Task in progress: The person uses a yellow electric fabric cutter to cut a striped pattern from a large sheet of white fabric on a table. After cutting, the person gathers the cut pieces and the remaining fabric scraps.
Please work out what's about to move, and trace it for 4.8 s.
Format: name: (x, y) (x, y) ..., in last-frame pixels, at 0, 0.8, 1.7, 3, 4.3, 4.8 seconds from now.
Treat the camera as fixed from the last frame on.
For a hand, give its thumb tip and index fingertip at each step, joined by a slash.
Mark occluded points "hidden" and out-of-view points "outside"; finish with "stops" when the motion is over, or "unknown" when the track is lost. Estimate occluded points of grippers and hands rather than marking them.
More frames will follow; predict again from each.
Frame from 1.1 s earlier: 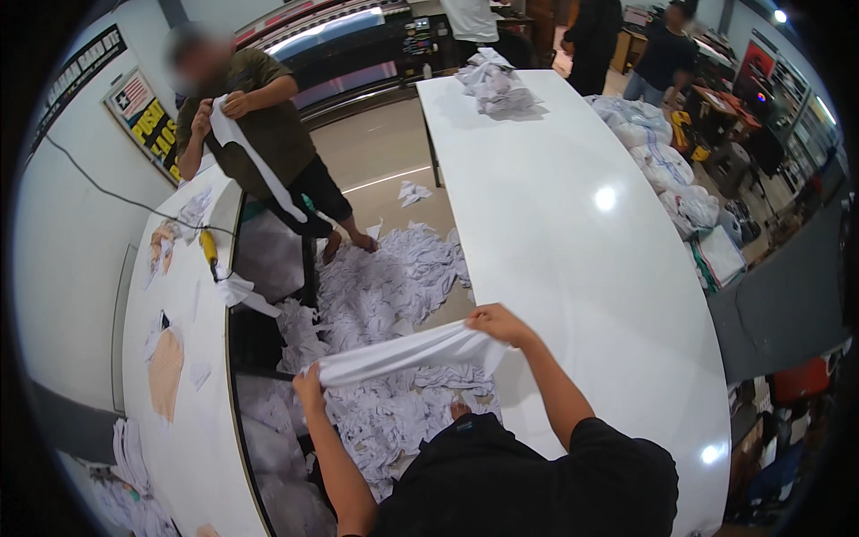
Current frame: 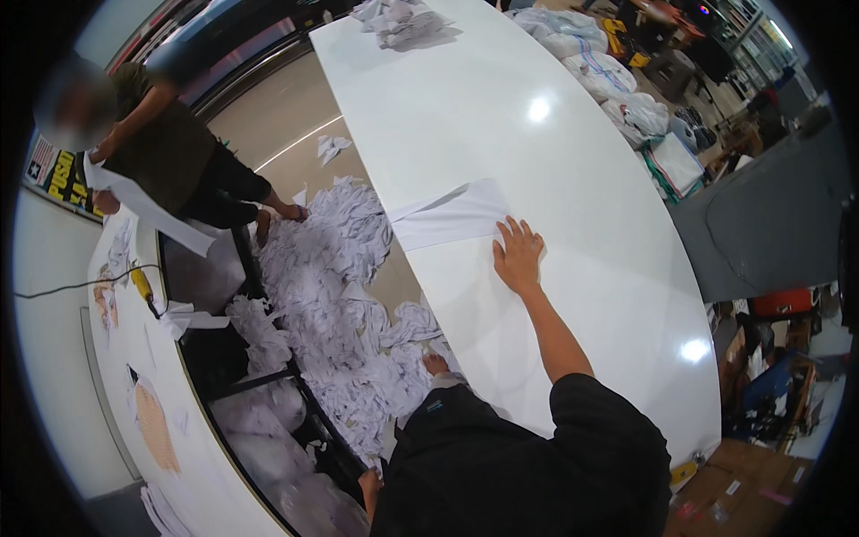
long white fabric strip: (454, 215) (360, 309) (273, 348) (209, 331) (160, 371) (148, 381)
left hand: (369, 463)/(369, 464) (346, 441)/(349, 443) (266, 368)/(268, 376) (212, 358)/(207, 359) (165, 464)/(161, 447) (171, 494)/(162, 479)
right hand: (499, 245)/(505, 225) (350, 266)/(355, 264) (251, 321)/(258, 317) (189, 309)/(191, 309) (162, 271)/(162, 277) (145, 265)/(145, 269)

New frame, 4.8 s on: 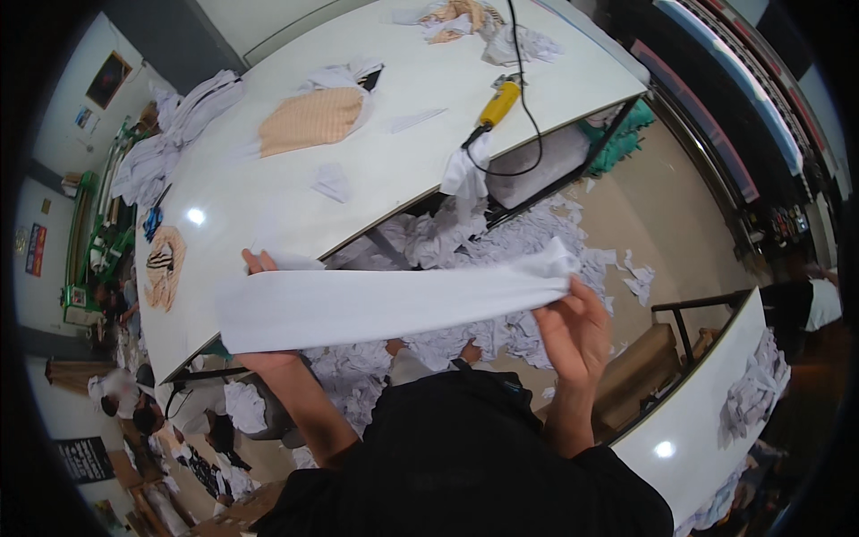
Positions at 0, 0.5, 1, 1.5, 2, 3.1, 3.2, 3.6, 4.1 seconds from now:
long white fabric strip: (396, 303) (391, 313) (366, 335) (371, 333) (377, 325) hidden hidden hidden hidden
left hand: (218, 301)/(233, 262) (216, 305)/(236, 264) (197, 329)/(210, 280) (196, 338)/(204, 295) (193, 338)/(198, 299) (348, 362)/(339, 357) (330, 335)/(326, 334) (300, 169)/(299, 163) (305, 180)/(307, 178)
right hand: (584, 283)/(574, 262) (546, 289)/(504, 268) (498, 282)/(437, 278) (504, 280)/(442, 276) (502, 280)/(446, 262) (515, 342)/(510, 347) (502, 330)/(498, 335) (416, 258)/(420, 265) (335, 167)/(331, 138)

